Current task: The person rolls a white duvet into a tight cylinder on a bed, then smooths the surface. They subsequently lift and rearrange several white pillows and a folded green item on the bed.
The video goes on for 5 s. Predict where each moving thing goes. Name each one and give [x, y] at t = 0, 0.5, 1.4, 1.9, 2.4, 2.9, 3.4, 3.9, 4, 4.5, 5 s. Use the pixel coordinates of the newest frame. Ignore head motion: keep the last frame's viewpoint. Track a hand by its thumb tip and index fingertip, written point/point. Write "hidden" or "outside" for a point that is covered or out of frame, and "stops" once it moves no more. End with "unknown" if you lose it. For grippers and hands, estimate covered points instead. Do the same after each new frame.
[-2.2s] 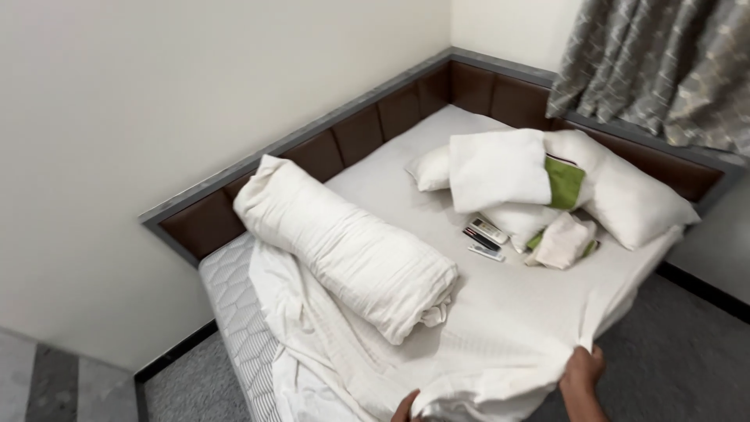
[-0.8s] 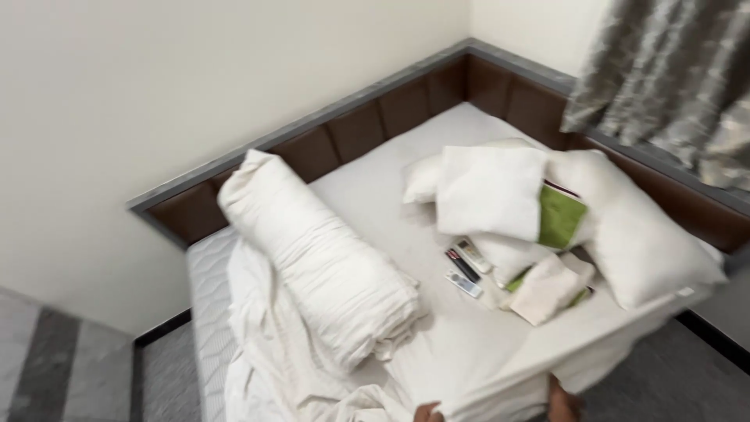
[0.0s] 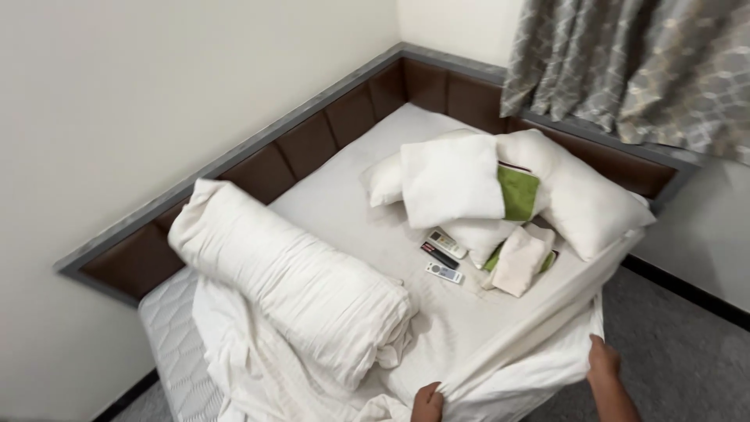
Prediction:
white bed sheet: [469, 334] [454, 332] [447, 332] [468, 319] [455, 337] [462, 329] [479, 324] [474, 327] [475, 328] [470, 320] [449, 326]
left hand: [442, 390]/[442, 382] [502, 397]/[494, 350] [433, 394]/[436, 394] [384, 365]/[367, 332] [436, 395]/[443, 389] unknown
right hand: [587, 334]/[590, 346] [511, 353]/[503, 354] [539, 337]/[534, 342] [437, 322]/[436, 327] [457, 325]/[459, 344] [555, 316]/[578, 302] [485, 350]/[488, 339] [470, 372]/[466, 368] [488, 350]/[489, 347] [503, 301]/[499, 294] [457, 339]/[450, 326]

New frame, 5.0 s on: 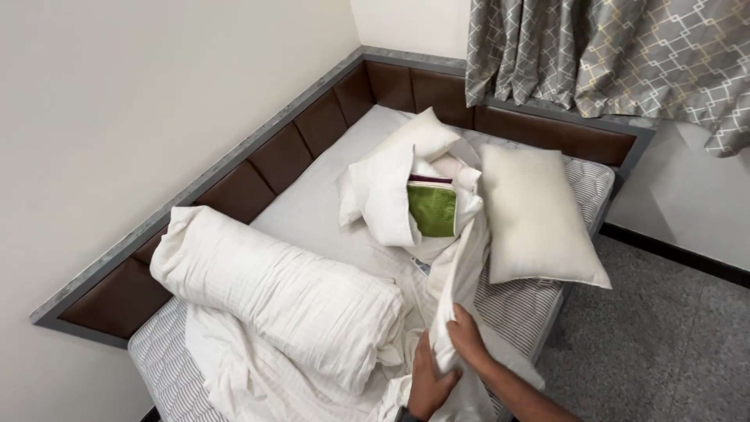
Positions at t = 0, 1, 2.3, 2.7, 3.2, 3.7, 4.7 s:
white bed sheet: [443, 311] [448, 318] [440, 304] [443, 290] [420, 291] [421, 296] [429, 273]
left hand: [457, 375]/[426, 332] [442, 372]/[450, 355] [416, 325]/[418, 313] [430, 315]/[436, 308] [413, 352]/[420, 333] [421, 378]/[432, 354] [434, 338]/[437, 333]
right hand: [453, 322]/[444, 311] [460, 320]/[459, 309] [433, 324]/[427, 321] [433, 340]/[430, 330] [441, 282]/[436, 297] [417, 279]/[413, 283] [426, 281]/[434, 288]

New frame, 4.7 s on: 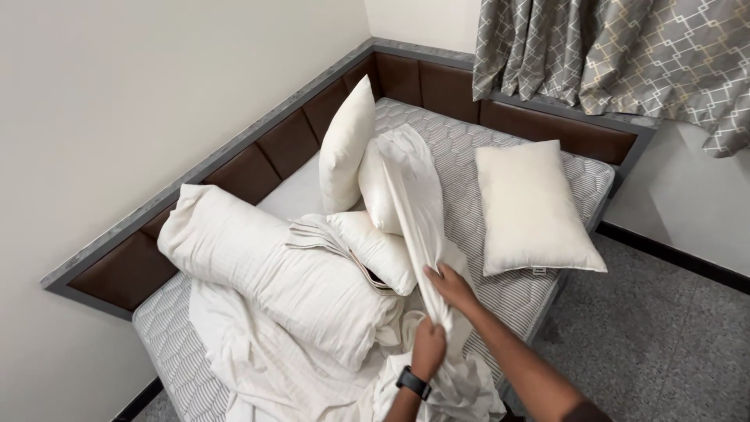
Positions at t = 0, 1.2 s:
left hand: [434, 326]/[438, 322] [430, 305]/[432, 294]
right hand: [428, 271]/[435, 279] [449, 304]/[450, 304]

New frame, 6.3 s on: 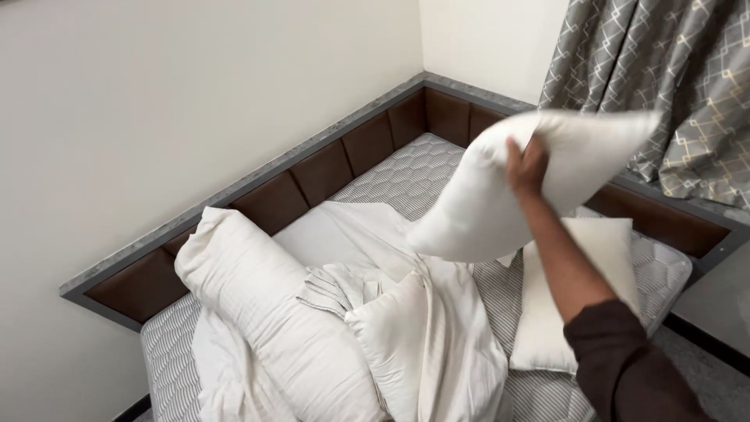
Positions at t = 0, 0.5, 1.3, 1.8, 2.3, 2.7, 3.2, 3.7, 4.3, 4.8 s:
white bed sheet: hidden hidden [431, 299] [441, 307] [422, 273] [406, 261] [386, 250] [420, 299] [428, 299] [434, 297]
large white pillow: [527, 182] [596, 84] [574, 216] stops
small white square cushion: [390, 346] [390, 346] [390, 346] [387, 331] [427, 324] [429, 342] [445, 313] [550, 125] [577, 190] [578, 199]
right hand: [509, 140]/[508, 145] [653, 45]/[651, 37] [452, 343]/[447, 332] [435, 359]/[420, 343] [433, 329]/[449, 355] [437, 340]/[455, 347] [443, 278]/[465, 293] [588, 153]/[579, 159] [573, 233]/[573, 246] [469, 294]/[467, 288]

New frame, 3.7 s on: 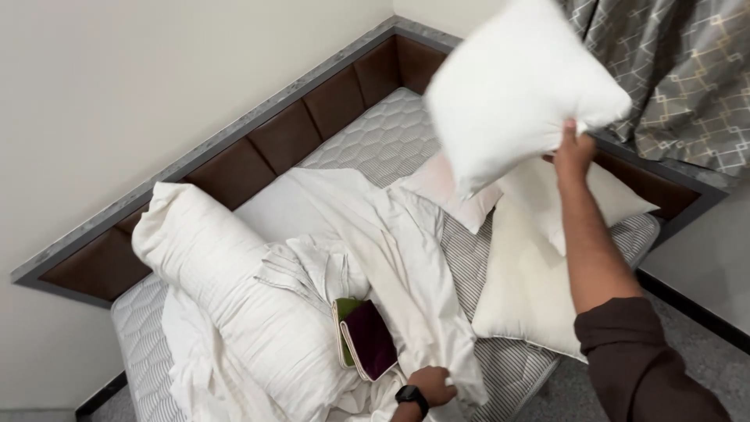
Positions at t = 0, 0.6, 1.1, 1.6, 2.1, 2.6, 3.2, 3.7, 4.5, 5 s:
white bed sheet: [393, 275] [400, 277] [407, 275] [414, 273] [411, 270] [421, 281] [409, 263] [419, 292] [430, 289] [424, 328]
small white square cushion: [521, 94] [553, 162] [541, 170] stops
folded green and purple cloth: [366, 338] [366, 338] [366, 338] [389, 336] [389, 332] [396, 330] [411, 315] [470, 223] [484, 241] [484, 241]
folded white towel: [311, 272] [311, 272] [311, 272] [311, 272] [311, 272] [311, 272] [311, 272] [311, 272] [340, 268] [360, 239]
left hand: [450, 389]/[440, 382] [460, 399]/[454, 386] [453, 392]/[446, 384] [455, 405]/[449, 410] [457, 407]/[452, 405] [455, 411]/[445, 417] [456, 415]/[452, 412] [454, 416]/[451, 410] outside outside
right hand: [568, 118]/[560, 124] [552, 202]/[552, 214] [446, 264]/[445, 258] [381, 344]/[397, 325] [401, 318]/[398, 311] [390, 337]/[398, 329] [424, 316]/[424, 308] [483, 255]/[486, 246] [371, 334]/[376, 297] [425, 271]/[427, 250]

